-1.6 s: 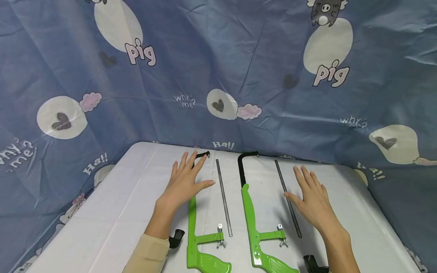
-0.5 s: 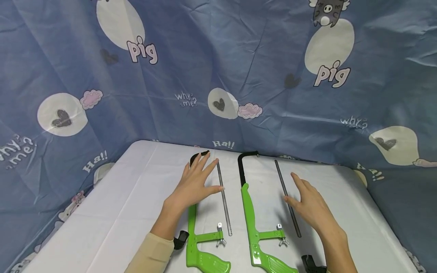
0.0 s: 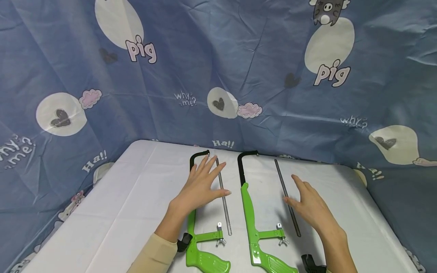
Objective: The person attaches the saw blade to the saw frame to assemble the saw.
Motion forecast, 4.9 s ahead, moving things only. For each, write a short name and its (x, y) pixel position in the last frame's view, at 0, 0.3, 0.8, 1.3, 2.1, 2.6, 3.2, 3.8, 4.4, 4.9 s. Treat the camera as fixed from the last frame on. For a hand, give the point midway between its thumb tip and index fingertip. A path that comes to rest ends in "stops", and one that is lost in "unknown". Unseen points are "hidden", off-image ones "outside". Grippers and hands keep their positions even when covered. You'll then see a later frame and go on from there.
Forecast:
left hand: (223, 177) (229, 182) (239, 193) (248, 201) (257, 216) (257, 227) (255, 236) (254, 241) (255, 247) (255, 246)
right hand: (282, 186) (281, 187) (282, 190) (283, 196) (283, 202) (284, 207) (285, 214) (285, 217) (289, 217) (291, 218)

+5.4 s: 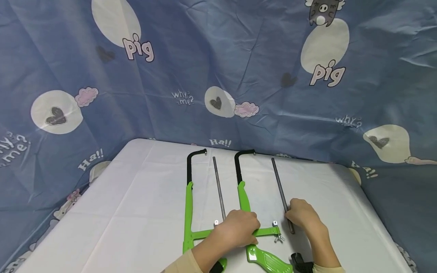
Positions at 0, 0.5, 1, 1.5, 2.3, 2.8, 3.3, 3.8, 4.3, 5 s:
thin grey saw blade: (283, 196) (282, 195) (281, 195) (282, 194) (267, 186) stops
right hand: (287, 215) (286, 215) (283, 213) (284, 211) (271, 204) (270, 203) (270, 203) (270, 203) (269, 205) (266, 205)

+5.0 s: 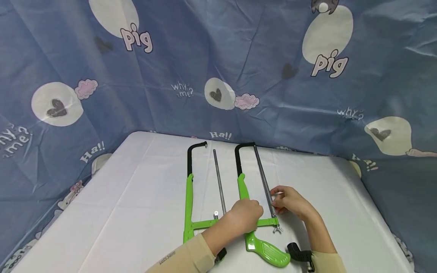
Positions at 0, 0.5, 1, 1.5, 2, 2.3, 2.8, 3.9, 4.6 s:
right hand: (266, 198) (266, 199) (267, 202) (277, 219) (279, 230) (278, 231) (278, 231) (276, 232) (280, 231)

